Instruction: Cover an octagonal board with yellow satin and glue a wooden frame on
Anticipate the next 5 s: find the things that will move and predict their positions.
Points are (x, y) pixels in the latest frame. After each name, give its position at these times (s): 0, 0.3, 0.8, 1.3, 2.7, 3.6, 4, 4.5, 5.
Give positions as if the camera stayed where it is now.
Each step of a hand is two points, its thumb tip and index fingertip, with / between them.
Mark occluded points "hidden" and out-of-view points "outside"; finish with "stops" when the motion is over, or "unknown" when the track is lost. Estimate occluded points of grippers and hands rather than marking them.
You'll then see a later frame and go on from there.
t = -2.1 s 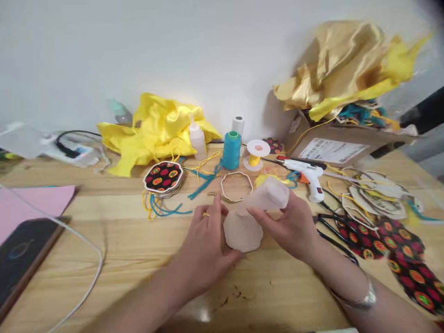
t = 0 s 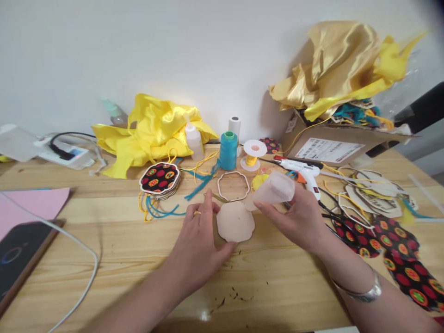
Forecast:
translucent glue bottle: (273, 191) (274, 191) (271, 196) (270, 196) (257, 209) (253, 211) (253, 212) (255, 208) (253, 213)
right hand: (260, 202)/(264, 193) (260, 202)/(265, 194) (258, 208)/(261, 199) (258, 209)/(262, 203) (241, 220)/(249, 210) (237, 221)/(247, 216) (238, 225)/(247, 219) (241, 219)/(247, 212) (239, 228)/(244, 221)

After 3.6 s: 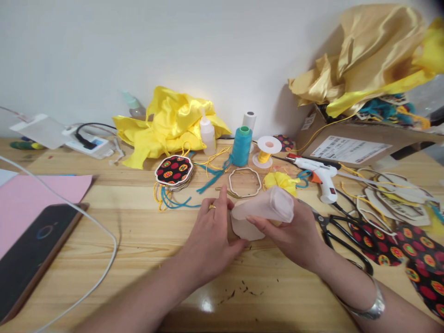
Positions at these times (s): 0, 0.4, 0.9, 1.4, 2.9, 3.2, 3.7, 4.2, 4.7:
translucent glue bottle: (267, 206) (267, 208) (270, 204) (267, 208) (283, 207) (278, 216) (277, 219) (286, 212) (279, 220)
right hand: (250, 216)/(261, 211) (252, 219)/(261, 214) (255, 214)/(261, 207) (252, 222)/(258, 216) (268, 225)/(273, 216) (264, 236)/(271, 223) (265, 241)/(269, 228) (273, 232)/(276, 223) (268, 242)/(270, 229)

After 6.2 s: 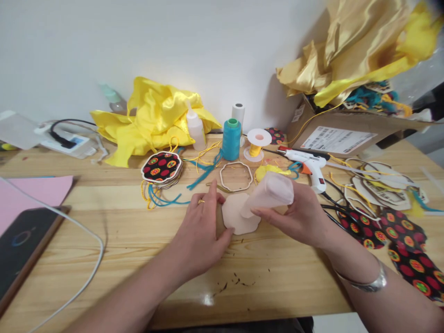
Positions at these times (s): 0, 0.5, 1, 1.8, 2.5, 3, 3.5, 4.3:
translucent glue bottle: (269, 193) (270, 191) (268, 194) (272, 187) (266, 189) (272, 183) (298, 179) (223, 209)
left hand: (228, 225)/(222, 178) (228, 227)/(222, 178) (227, 225)/(222, 178) (228, 225)/(222, 177) (227, 225)/(223, 178) (228, 225)/(222, 178) (228, 223)/(220, 177) (235, 229)/(236, 191)
right hand: (255, 210)/(260, 200) (256, 208)/(261, 199) (254, 209)/(258, 199) (256, 201)/(263, 191) (250, 201)/(259, 194) (255, 193)/(265, 187) (275, 186)/(285, 173) (242, 228)/(243, 195)

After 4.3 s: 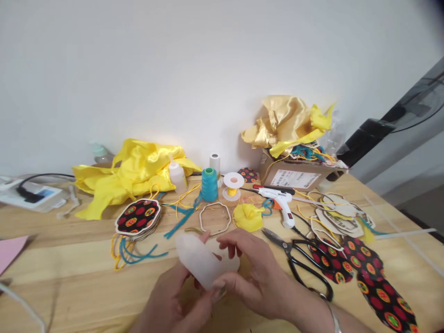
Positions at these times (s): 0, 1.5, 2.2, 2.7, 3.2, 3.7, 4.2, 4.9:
translucent glue bottle: (200, 262) (251, 184) stops
small yellow satin scrap: hidden (248, 215) (227, 244) (217, 266) (209, 265) (214, 264) (212, 268) (299, 211)
left hand: (212, 284)/(213, 240) (202, 271)/(214, 256) (198, 255)/(209, 233) (209, 266)/(209, 263) (202, 256)/(202, 261) (213, 267)/(217, 269) (209, 266)/(215, 272) (196, 251)/(203, 250)
right hand: (216, 283)/(218, 245) (255, 203)/(253, 205) (221, 238)/(227, 243) (212, 256)/(211, 263) (215, 259)/(218, 271) (216, 256)/(220, 267) (217, 274)/(201, 261) (308, 200)/(302, 197)

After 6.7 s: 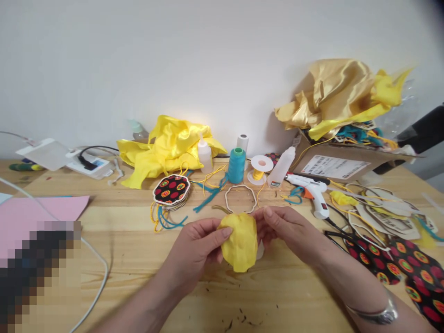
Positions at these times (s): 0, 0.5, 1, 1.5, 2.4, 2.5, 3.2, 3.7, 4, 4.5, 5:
round yellow satin piece: (240, 241) (250, 255) (253, 259) (248, 270) (238, 233) (240, 240) (252, 253) (239, 224) (247, 232) (250, 225) (249, 233)
left hand: (235, 229)/(236, 234) (243, 236)/(241, 252) (241, 238)/(246, 241) (243, 236)/(243, 248) (225, 218)/(229, 218) (228, 221)/(233, 222) (232, 227)/(237, 246) (223, 231)/(229, 229) (230, 247)/(244, 252) (233, 225)/(233, 212) (233, 228)/(233, 230)
right hand: (260, 209)/(249, 232) (250, 221)/(255, 231) (249, 225)/(255, 236) (244, 229)/(248, 243) (252, 224)/(250, 232) (254, 222)/(248, 231) (251, 226)/(253, 239) (262, 217)/(254, 216) (255, 215)/(247, 228) (256, 214)/(258, 222) (261, 223)/(261, 231)

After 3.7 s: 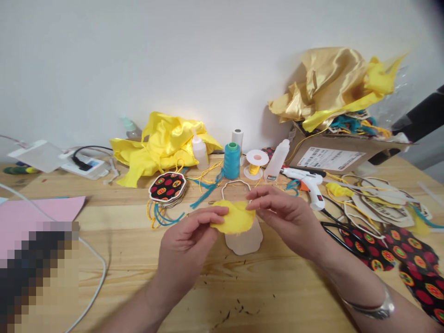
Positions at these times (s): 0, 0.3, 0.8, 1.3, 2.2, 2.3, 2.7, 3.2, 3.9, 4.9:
round yellow satin piece: (233, 217) (241, 224) (245, 218) (244, 226) (245, 231) (245, 231) (245, 233) (244, 233) (244, 234) (242, 237)
left hand: (218, 225)/(223, 223) (225, 241)/(238, 244) (228, 219)/(228, 206) (229, 222)/(229, 224) (230, 229)/(229, 235) (230, 228)/(229, 235) (228, 231)/(229, 236) (227, 230)/(229, 233) (248, 261)/(234, 207) (245, 260)/(234, 205)
right hand: (256, 209)/(247, 209) (249, 207)/(242, 221) (250, 207)/(253, 215) (256, 216)/(256, 224) (257, 224)/(258, 227) (256, 224)/(258, 227) (257, 225)/(258, 227) (258, 224)/(258, 226) (270, 211)/(258, 207) (264, 210)/(256, 212)

